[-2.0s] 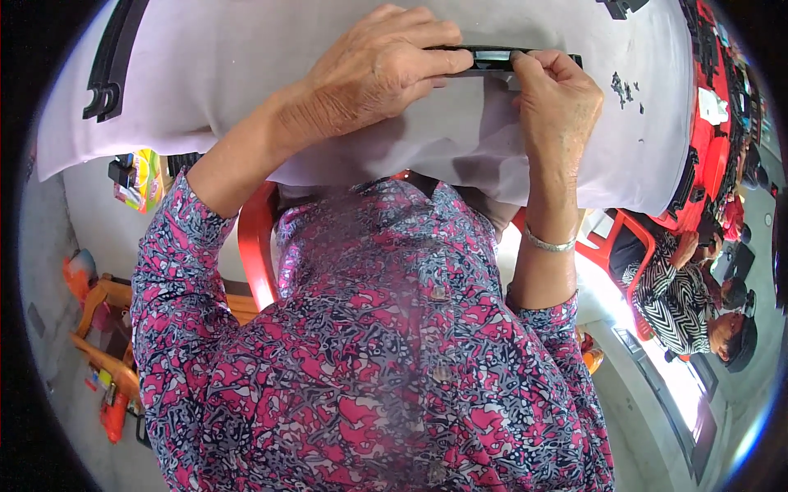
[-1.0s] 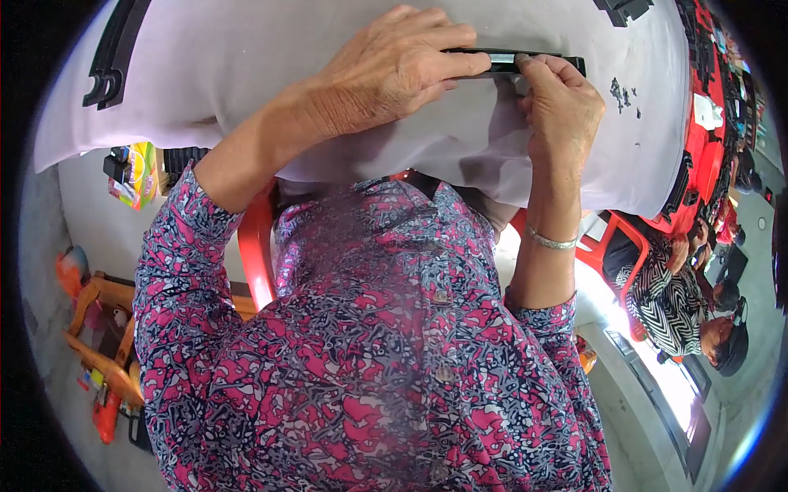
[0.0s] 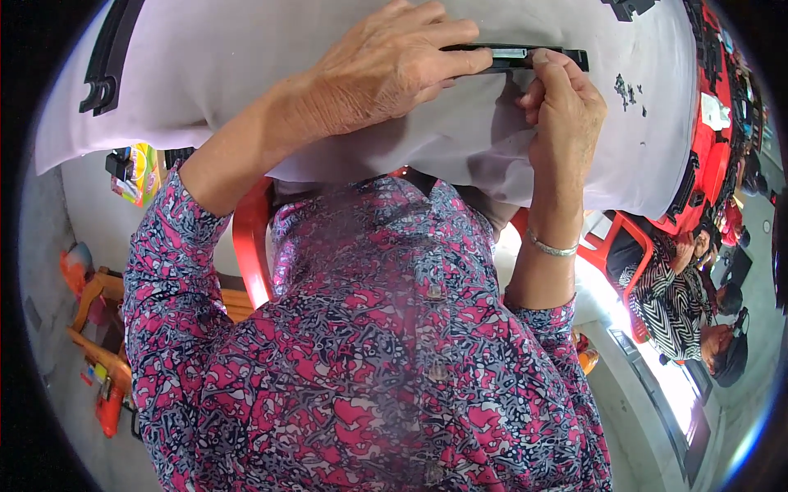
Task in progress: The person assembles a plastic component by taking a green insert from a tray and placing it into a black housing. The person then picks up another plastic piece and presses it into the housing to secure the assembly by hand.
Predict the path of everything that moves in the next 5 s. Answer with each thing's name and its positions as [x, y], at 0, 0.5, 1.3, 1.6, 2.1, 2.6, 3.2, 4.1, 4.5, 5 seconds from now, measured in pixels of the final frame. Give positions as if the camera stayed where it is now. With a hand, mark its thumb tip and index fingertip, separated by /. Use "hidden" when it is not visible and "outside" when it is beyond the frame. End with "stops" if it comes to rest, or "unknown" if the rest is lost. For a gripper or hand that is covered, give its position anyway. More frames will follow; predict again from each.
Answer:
long black plastic housing with green vial: [497, 60] [497, 61] [504, 56] [503, 55] [514, 59] [502, 58] [494, 50] [486, 56] stops
thin black plastic cover strip: [506, 53] [506, 54] [517, 55] [518, 53] [527, 59] [515, 59] [503, 48] [495, 47] [481, 46] [485, 46]
left hand: [453, 78]/[484, 57] [459, 79]/[487, 57] [493, 84]/[515, 61] [497, 78]/[524, 55] [498, 83]/[519, 61] [480, 84]/[514, 63] [458, 76]/[503, 55] [445, 76]/[475, 39] [449, 62]/[477, 26] [448, 63]/[477, 26]
right hand: [539, 58]/[522, 61] [542, 57]/[522, 59] [539, 50]/[541, 32] [531, 52]/[525, 44] [557, 72]/[570, 69] [524, 54]/[525, 45] [509, 45]/[511, 45] [509, 56]/[506, 54] [513, 41]/[508, 48] [515, 41]/[515, 47]

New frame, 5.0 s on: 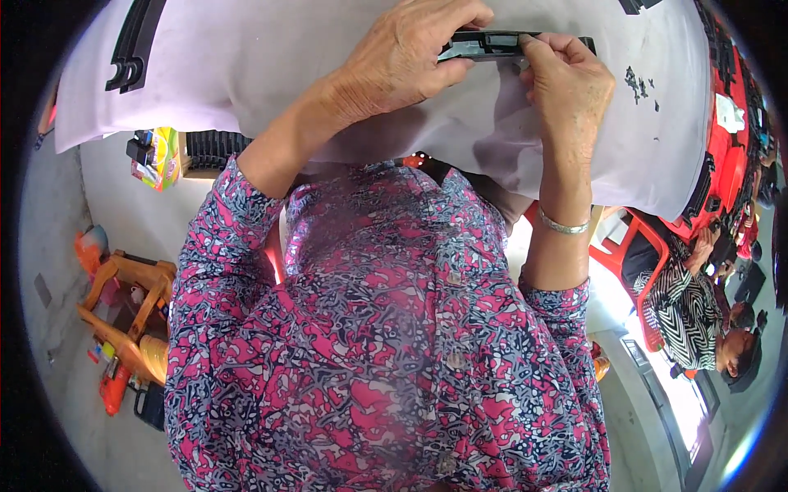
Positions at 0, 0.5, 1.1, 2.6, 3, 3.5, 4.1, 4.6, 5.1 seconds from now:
thin black plastic cover strip: [501, 41] [543, 50] [535, 46] [508, 106] [515, 99] [526, 40] [520, 45] [529, 49] [532, 52]
left hand: [465, 54]/[492, 18] [465, 56]/[492, 20] [506, 53]/[509, 40] [480, 114]/[484, 96] [486, 105]/[490, 86] [472, 59]/[492, 18] [476, 54]/[500, 5] [477, 57]/[501, 1] [482, 57]/outside
right hand: [530, 36]/[531, 42] [566, 51]/[561, 53] [562, 48]/[562, 48] [529, 105]/[535, 107] [537, 100]/[537, 105] [559, 43]/[548, 43] [548, 48]/[544, 56] [558, 52]/[555, 61] [558, 52]/[553, 60]

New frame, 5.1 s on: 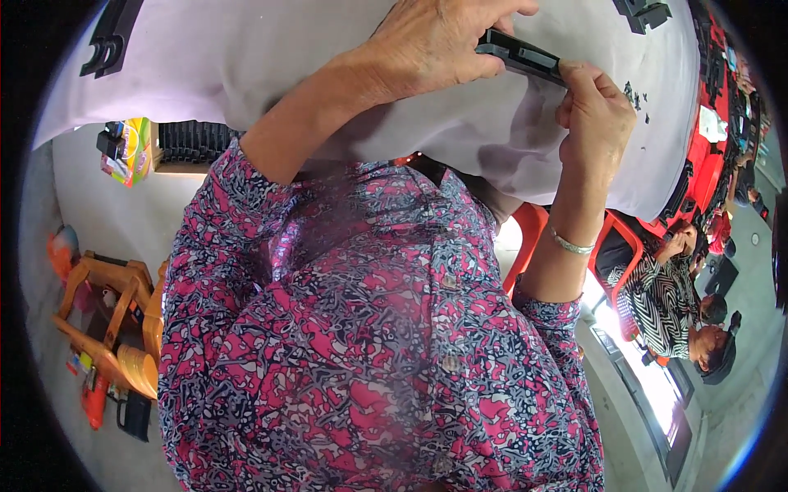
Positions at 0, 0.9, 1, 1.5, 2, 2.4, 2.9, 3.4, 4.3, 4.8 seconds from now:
left hand: [490, 59]/[523, 5] [495, 55]/[527, 7] [495, 56]/[529, 8] [496, 58]/[518, 21] [495, 57]/[514, 20] [493, 57]/[512, 19] [495, 58]/[512, 20] [498, 64]/[520, 55] [489, 80]/[513, 70] [484, 76]/[517, 64]
right hand: [564, 61]/[557, 68] [571, 62]/[563, 69] [570, 61]/[562, 68] [572, 63]/[563, 70] [567, 61]/[559, 67] [557, 56]/[560, 65] [563, 66]/[557, 72] [560, 65]/[559, 67] [543, 64]/[554, 71] [538, 59]/[560, 68]

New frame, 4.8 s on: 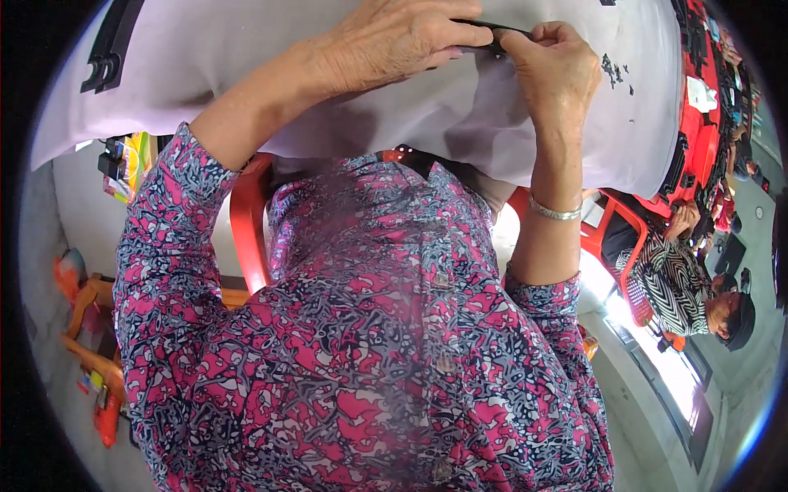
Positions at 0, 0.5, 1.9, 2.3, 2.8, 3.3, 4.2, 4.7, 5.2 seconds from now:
long black plastic housing with green vial: [480, 34] [479, 35] [465, 39] [461, 40] [455, 44] [455, 30] [490, 34] [493, 36] [491, 42]
thin black plastic cover strip: [495, 34] [495, 37] [480, 37] [475, 40] [469, 44] [469, 29] [499, 29] [501, 31] [499, 36]
left hand: [454, 56]/[486, 40] [442, 61]/[482, 42] [450, 58]/[474, 41] [446, 62]/[467, 40] [445, 64]/[470, 48] [448, 52]/[473, 36] [465, 51]/[496, 21] [472, 44]/[496, 29] [462, 58]/[485, 40]
right hand: [508, 34]/[534, 42] [513, 34]/[527, 34] [499, 39]/[501, 40] [493, 37]/[496, 40] [488, 39]/[481, 33] [483, 25]/[477, 21] [560, 45]/[549, 41] [516, 49]/[507, 35] [508, 60]/[506, 44]

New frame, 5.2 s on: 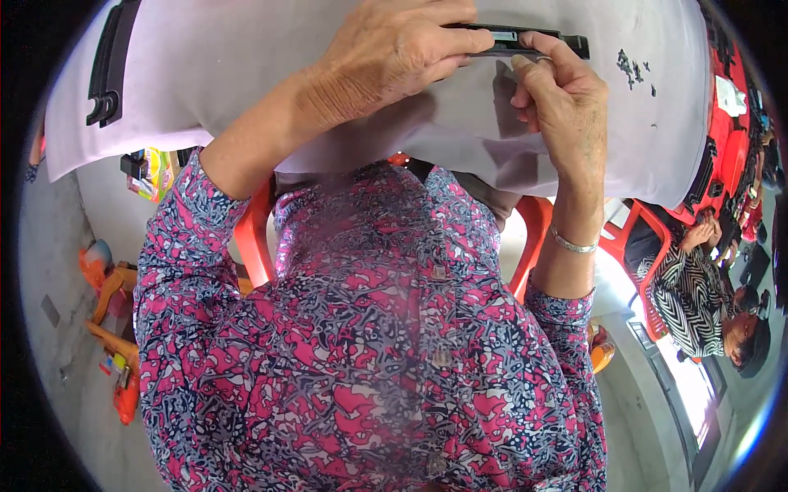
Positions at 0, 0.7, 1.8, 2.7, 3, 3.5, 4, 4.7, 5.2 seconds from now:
long black plastic housing with green vial: [495, 42] [495, 40] [480, 46] [464, 77] [470, 58] [473, 52] [465, 66] [479, 55] [484, 56]
thin black plastic cover strip: [504, 36] [505, 38] [496, 45] [480, 76] [487, 58] [491, 51] [480, 65] [490, 53] [493, 52]
left hand: [464, 61]/[487, 41] [469, 60]/[491, 42] [456, 72]/[489, 49] [433, 101]/[490, 76] [437, 83]/[487, 60] [450, 77]/[483, 59] [448, 77]/[490, 70] [443, 73]/[477, 57] [447, 75]/[481, 53]
right hand: [514, 61]/[514, 43] [551, 38]/[554, 24] [512, 40]/[520, 43] [497, 69]/[505, 64] [501, 54]/[507, 51] [508, 47]/[508, 47] [499, 56]/[504, 53] [524, 50]/[516, 42] [504, 78]/[501, 60]

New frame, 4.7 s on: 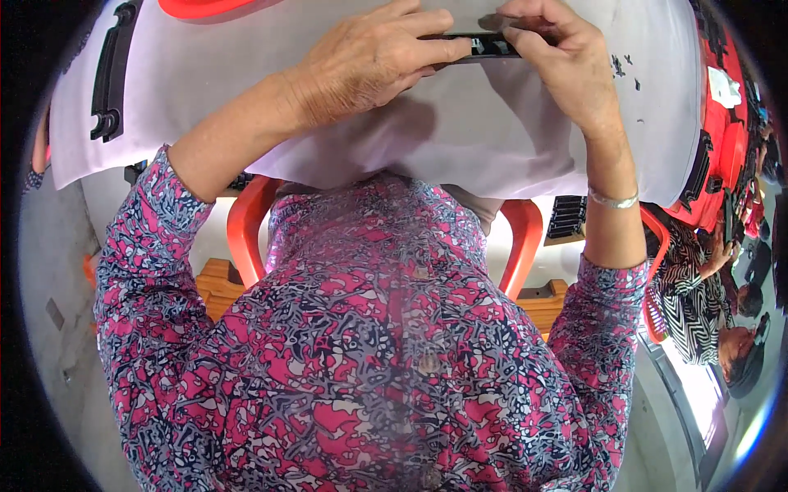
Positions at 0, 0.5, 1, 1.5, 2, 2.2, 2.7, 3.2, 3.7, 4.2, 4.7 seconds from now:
left hand: [430, 66]/[463, 49] [432, 64]/[465, 42] [440, 60]/[481, 44] [437, 64]/[481, 48] [425, 72]/[457, 53] [429, 70]/[466, 51] [448, 58]/[482, 43] [433, 67]/[473, 50] [431, 72]/[469, 51] [431, 69]/[464, 53] [426, 75]/[464, 55]
right hand: [511, 39]/[502, 31] [492, 68]/[487, 50] [487, 65]/[486, 53] [484, 65]/[487, 55] [473, 69]/[474, 58] [476, 65]/[476, 54] [526, 29]/[518, 21] [515, 41]/[520, 39] [501, 39]/[508, 39] [493, 41]/[485, 38] [491, 38]/[485, 36]

